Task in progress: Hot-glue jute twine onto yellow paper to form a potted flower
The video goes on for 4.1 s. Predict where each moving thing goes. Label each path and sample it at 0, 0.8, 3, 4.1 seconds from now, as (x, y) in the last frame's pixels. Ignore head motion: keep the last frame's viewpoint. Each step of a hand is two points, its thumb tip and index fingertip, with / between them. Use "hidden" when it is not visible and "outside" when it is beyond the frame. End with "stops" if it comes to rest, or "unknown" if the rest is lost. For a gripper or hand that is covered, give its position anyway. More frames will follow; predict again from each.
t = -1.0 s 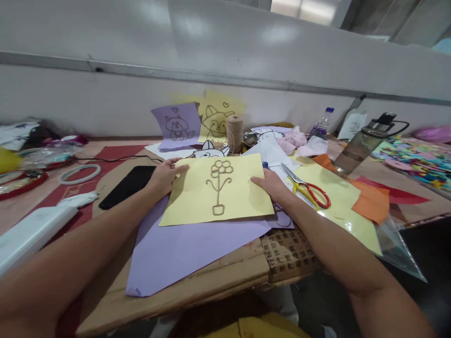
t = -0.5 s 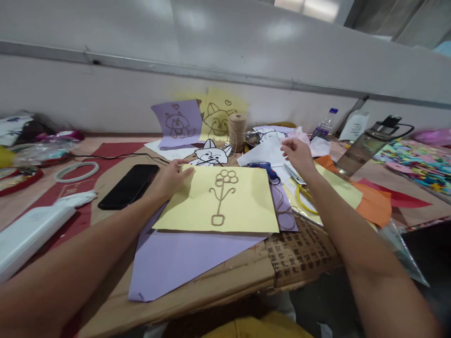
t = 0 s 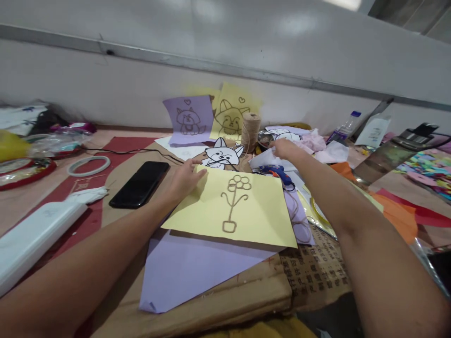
yellow paper with twine flower: (233, 206) (232, 203) (229, 213) (222, 242)
white sheet with printed drawing: (272, 159) (306, 129) (305, 159) (305, 159)
blue hot glue gun: (275, 173) (275, 173) (268, 165) (280, 154)
left hand: (206, 171)/(201, 165) (206, 171)/(203, 166) (203, 167)/(203, 161) (213, 177)/(213, 173)
right hand: (274, 153)/(269, 150) (332, 126)/(326, 117) (270, 169)/(272, 164) (289, 164)/(288, 167)

